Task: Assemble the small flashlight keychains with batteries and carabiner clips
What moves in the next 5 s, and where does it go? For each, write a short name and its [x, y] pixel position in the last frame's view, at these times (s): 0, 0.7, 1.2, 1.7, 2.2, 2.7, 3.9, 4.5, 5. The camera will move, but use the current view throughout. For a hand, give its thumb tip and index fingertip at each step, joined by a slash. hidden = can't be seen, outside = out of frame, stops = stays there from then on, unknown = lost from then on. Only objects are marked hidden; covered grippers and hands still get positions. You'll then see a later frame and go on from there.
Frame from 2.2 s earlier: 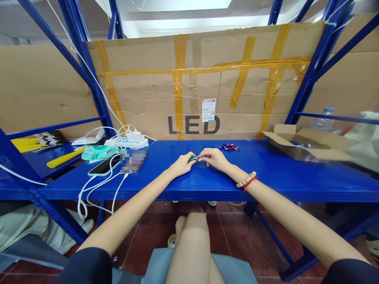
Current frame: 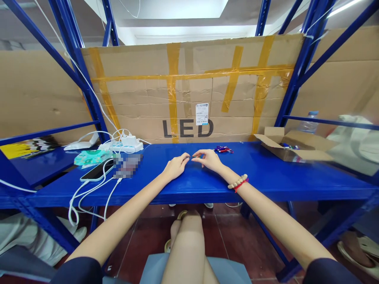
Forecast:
right hand: [191, 159]/[193, 158] [192, 161]/[192, 158] [196, 157]/[195, 157] [196, 159]/[195, 158] [195, 161]/[194, 159] [195, 161]/[194, 159] [200, 160]/[198, 160] [201, 161]/[201, 161] [201, 158]/[198, 157]

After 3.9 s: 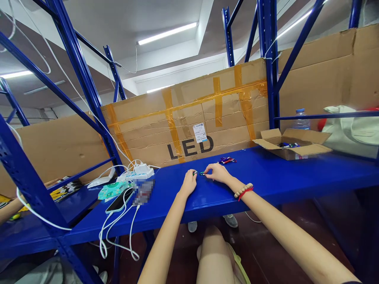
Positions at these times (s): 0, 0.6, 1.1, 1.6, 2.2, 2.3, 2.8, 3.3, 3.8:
left hand: [196, 174]/[197, 172] [193, 172]/[194, 171] [195, 173]/[195, 172] [200, 177]/[202, 177] [202, 176]/[204, 178] [202, 176]/[204, 177] [200, 176]/[203, 172] [200, 175]/[202, 173] [202, 178]/[204, 178]
right hand: [206, 175]/[205, 175] [208, 176]/[207, 176] [207, 173]/[204, 173] [202, 173]/[200, 172] [201, 173]/[201, 173] [201, 173]/[201, 173] [198, 173]/[200, 175] [199, 171]/[202, 173] [201, 176]/[207, 178]

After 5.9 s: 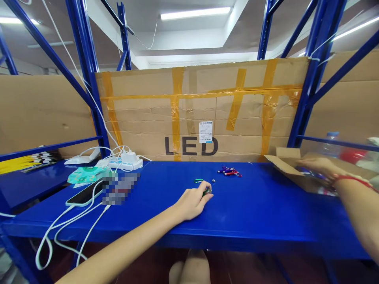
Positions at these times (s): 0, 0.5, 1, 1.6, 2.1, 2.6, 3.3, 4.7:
green flashlight body: [206, 192] [209, 194] [206, 192] [194, 182] [193, 181] [195, 183] [197, 186] [206, 180]
green mini flashlight: hidden hidden hidden [223, 179] [220, 180] [237, 162] hidden hidden
left hand: [211, 195]/[212, 193] [213, 197]/[213, 196] [213, 193]/[212, 192] [201, 179]/[200, 183] [202, 176]/[199, 182] [204, 177]/[202, 183] [200, 187]/[203, 185] [200, 182]/[204, 179]

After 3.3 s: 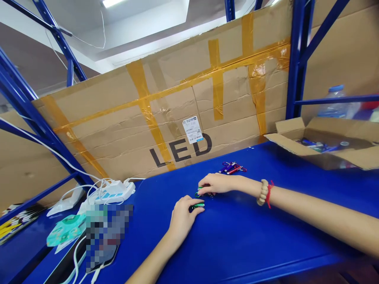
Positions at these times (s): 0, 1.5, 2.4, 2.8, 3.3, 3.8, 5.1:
green flashlight body: [198, 206] [207, 196] [204, 194] [203, 197] [196, 194] [198, 199] [197, 195]
left hand: [202, 207]/[205, 201] [200, 203]/[204, 196] [200, 198]/[203, 192] [201, 200]/[203, 197] [198, 194]/[198, 192] [203, 198]/[203, 195] [200, 196]/[199, 195]

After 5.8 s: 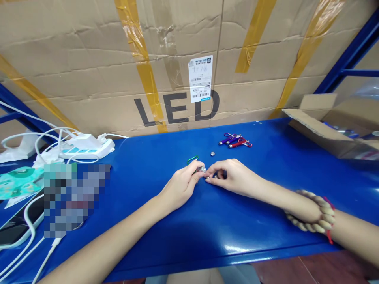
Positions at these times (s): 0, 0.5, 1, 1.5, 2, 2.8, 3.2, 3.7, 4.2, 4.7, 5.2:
flashlight end cap: hidden hidden hidden hidden hidden hidden hidden hidden hidden [212, 160] [209, 168]
silver button battery: [206, 177] [203, 167] hidden hidden hidden hidden hidden hidden hidden hidden hidden
silver button battery: [214, 179] [214, 179] [214, 177] [213, 175] [216, 175] [212, 175] [209, 168] [205, 167] hidden hidden hidden
left hand: [201, 171]/[204, 172] [203, 171]/[205, 169] [200, 169]/[202, 165] [198, 169]/[199, 164] [201, 170]/[201, 165] [202, 171]/[201, 166] [202, 171]/[201, 165] [204, 175]/[206, 172] [202, 173]/[202, 169] [203, 173]/[204, 170] [205, 173]/[209, 171]
right hand: [207, 178]/[205, 178] [208, 170]/[203, 170] [208, 170]/[205, 165] [214, 177]/[214, 177] [212, 182]/[213, 176] [215, 176]/[210, 176] [212, 170]/[207, 170] [207, 169]/[203, 164] [215, 163]/[216, 156] [213, 163]/[209, 159] [212, 168]/[205, 166]

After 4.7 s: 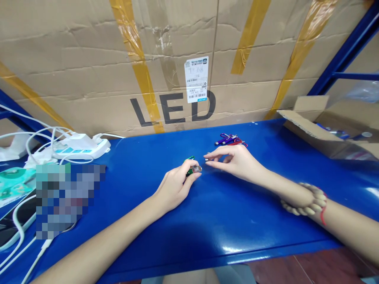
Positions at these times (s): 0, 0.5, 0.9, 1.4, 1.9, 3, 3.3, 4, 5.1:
green flashlight body: [192, 170] [196, 170] [197, 175] [202, 180] [200, 177] [199, 172] [197, 178] [200, 182] [200, 177]
flashlight end cap: [207, 160] [204, 168] [206, 172] [209, 179] [208, 176] [205, 172] [206, 178] [206, 182] [207, 177]
left hand: [198, 173]/[199, 170] [199, 173]/[204, 171] [202, 178]/[206, 174] [202, 181]/[208, 180] [201, 180]/[206, 178] [197, 174]/[205, 172] [200, 179]/[206, 181] [199, 182]/[204, 184] [201, 179]/[207, 180]
right hand: [208, 163]/[204, 159] [206, 168]/[200, 166] [205, 172]/[207, 170] [206, 184]/[210, 179] [205, 177]/[210, 177] [205, 175]/[206, 171] [204, 177]/[209, 181] [201, 185]/[207, 187] [213, 175]/[208, 178]

